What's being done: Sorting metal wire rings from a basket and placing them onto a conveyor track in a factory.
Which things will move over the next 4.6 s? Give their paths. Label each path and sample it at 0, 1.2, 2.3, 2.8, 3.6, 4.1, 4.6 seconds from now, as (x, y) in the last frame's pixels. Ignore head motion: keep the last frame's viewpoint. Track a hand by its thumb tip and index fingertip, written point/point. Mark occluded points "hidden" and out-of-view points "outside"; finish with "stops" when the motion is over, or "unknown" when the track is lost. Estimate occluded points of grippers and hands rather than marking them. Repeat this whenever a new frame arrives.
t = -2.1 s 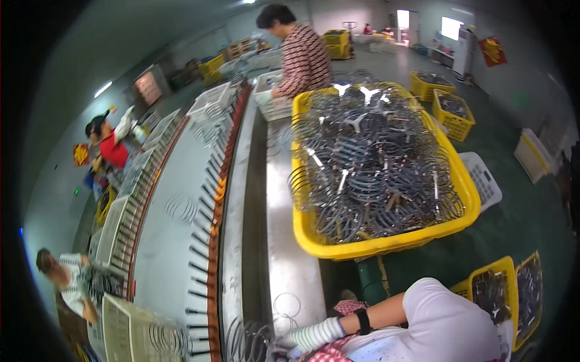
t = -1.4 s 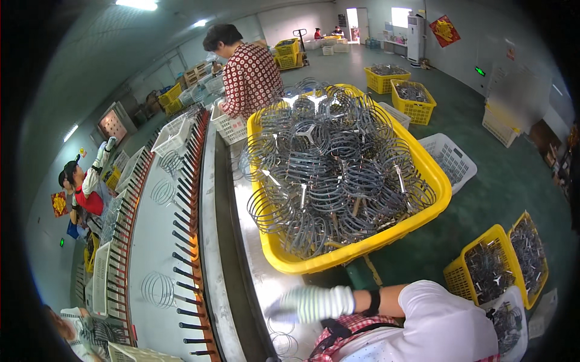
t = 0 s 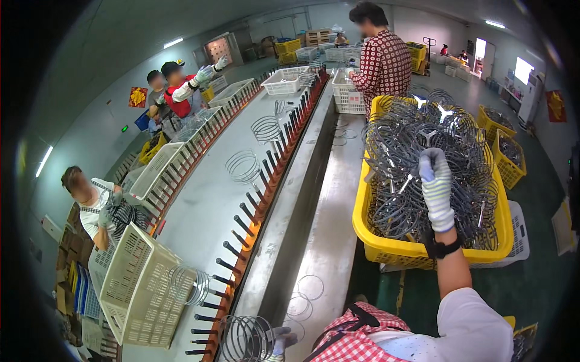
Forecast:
spiral metal wire holder: (246, 339) (271, 358) (258, 361) (255, 358) hidden hidden hidden
spiral metal wire holder: (419, 167) (280, 307) (279, 183) (240, 180) (204, 242) hidden hidden
left hand: (281, 337)/(285, 331) (305, 337)/(307, 329) (281, 344)/(281, 337) (283, 348)/(280, 341) (282, 314)/(281, 306) (324, 281)/(325, 275) (341, 267)/(340, 263)
right hand: (422, 157)/(421, 157) (320, 271)/(315, 271) (261, 205)/(261, 203) (240, 201)/(241, 196) (262, 285)/(259, 278) (400, 246)/(386, 238) (498, 151)/(497, 143)

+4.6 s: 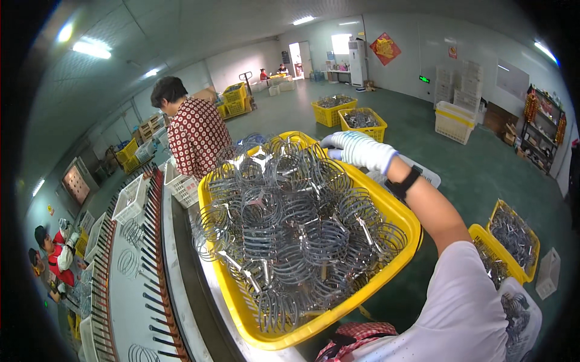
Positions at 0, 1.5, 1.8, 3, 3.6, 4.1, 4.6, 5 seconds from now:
spiral metal wire holder: (317, 158) (356, 159) (363, 146) outside outside outside outside outside
right hand: (331, 157)/(325, 147) (378, 153)/(380, 151) (398, 136)/(396, 131) outside outside outside outside outside

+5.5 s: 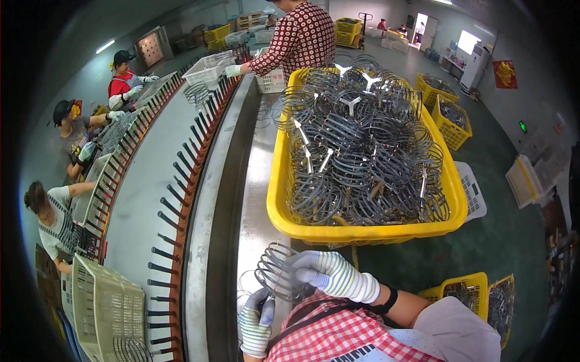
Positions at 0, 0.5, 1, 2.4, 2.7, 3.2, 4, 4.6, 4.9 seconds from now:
spiral metal wire holder: (279, 271) (279, 272) (156, 301) outside hidden hidden hidden hidden hidden
spiral metal wire holder: (315, 197) (315, 197) (311, 201) (224, 280) (131, 278) (138, 230) hidden hidden hidden
spiral metal wire holder: hidden hidden hidden hidden hidden (403, 159) (400, 160) (302, 244) (229, 265)
left hand: (270, 303)/(267, 294) (272, 306)/(271, 297) (208, 309)/(212, 310) (246, 298)/(246, 287) (163, 276)/(157, 274) (168, 289)/(162, 289) (213, 296)/(210, 290) (297, 285)/(297, 265) (267, 290)/(271, 285)
right hand: (300, 277)/(291, 268) (303, 277)/(297, 268) (317, 191)/(320, 185) (263, 270)/(255, 258) (316, 247)/(309, 229) (381, 203)/(377, 192) (416, 163)/(416, 162) (339, 215)/(333, 215) (283, 128)/(287, 131)

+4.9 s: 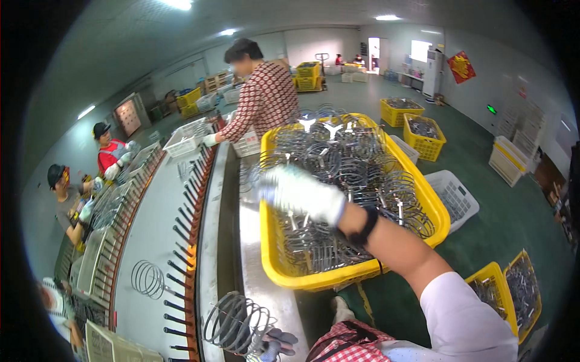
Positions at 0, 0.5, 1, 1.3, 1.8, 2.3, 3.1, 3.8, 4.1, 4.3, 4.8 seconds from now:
spiral metal wire holder: (236, 323) (231, 358) (213, 347) (169, 294) (156, 319) (157, 353) (157, 353) (157, 353) hidden hidden hidden
spiral metal wire holder: hidden (271, 169) (282, 166) (290, 164) (278, 164) (277, 161) (264, 262) (243, 281) (280, 269) (260, 293) (255, 297)
left hand: (275, 340)/(279, 335) (262, 360)/(260, 351) (246, 341)/(243, 335) (190, 300)/(179, 293) (176, 324)/(173, 326) (224, 338)/(214, 335) (261, 305)/(259, 292) (281, 312)/(281, 310) (266, 323)/(252, 314) (264, 324)/(236, 309) (261, 330)/(234, 318)
right hand: (258, 201)/(263, 202) (269, 177)/(275, 174) (288, 160)/(288, 163) (289, 165)/(292, 166) (288, 160)/(288, 164) (293, 154)/(291, 159) (288, 263)/(282, 270) (279, 300)/(269, 303) (277, 306)/(270, 315) (274, 323)/(271, 333) (268, 327)/(266, 334)

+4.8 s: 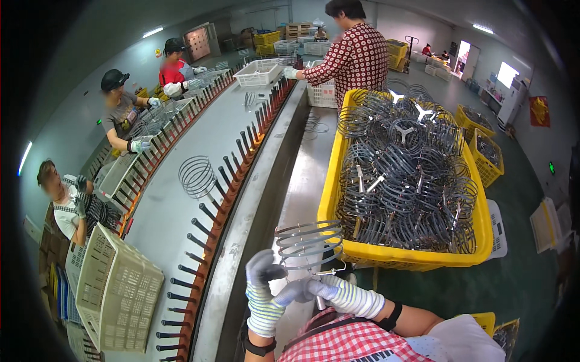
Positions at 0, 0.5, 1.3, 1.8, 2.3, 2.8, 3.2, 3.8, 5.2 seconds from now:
spiral metal wire holder: (308, 246) (273, 276) (136, 329) (138, 341) hidden hidden hidden hidden hidden
spiral metal wire holder: hidden hidden hidden hidden (394, 164) (397, 160) (392, 169) (361, 221) (140, 319)
left hand: (299, 286)/(273, 263) (313, 308)/(310, 291) (163, 326)/(160, 327) (159, 346)/(155, 345) outside (231, 304)/(231, 297) (306, 274)/(308, 263) (313, 248)/(317, 243) (163, 322)/(160, 323)
right hand: (311, 285)/(299, 292) (297, 306)/(288, 283) (339, 260)/(332, 248) (340, 262)/(334, 248) (403, 172)/(400, 165) (387, 142)/(394, 140) (395, 140)/(397, 140) (366, 195)/(367, 200) (417, 158)/(414, 157)

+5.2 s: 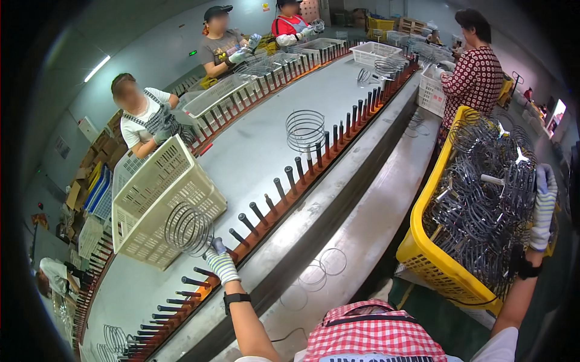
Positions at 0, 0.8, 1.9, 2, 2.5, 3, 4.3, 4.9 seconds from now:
spiral metal wire holder: (518, 188) (435, 260) (371, 223) (369, 222) (277, 215) (244, 188) (236, 221) hidden
spiral metal wire holder: hidden hidden (486, 220) (487, 220) (518, 220) (482, 246) (380, 270) (385, 278)
left hand: (216, 241)/(211, 241) (355, 283)/(354, 261) (328, 267)/(344, 274) (327, 266)/(343, 273) (306, 242)/(302, 233) (258, 197)/(257, 193) (332, 279)/(336, 271) (331, 296)/(332, 280)
right hand: (539, 171)/(536, 170) (421, 259)/(422, 254) (490, 216)/(491, 214) (492, 215)/(494, 214) (529, 220)/(529, 224) (510, 260)/(508, 260) (407, 301)/(414, 285) (404, 291)/(402, 284)

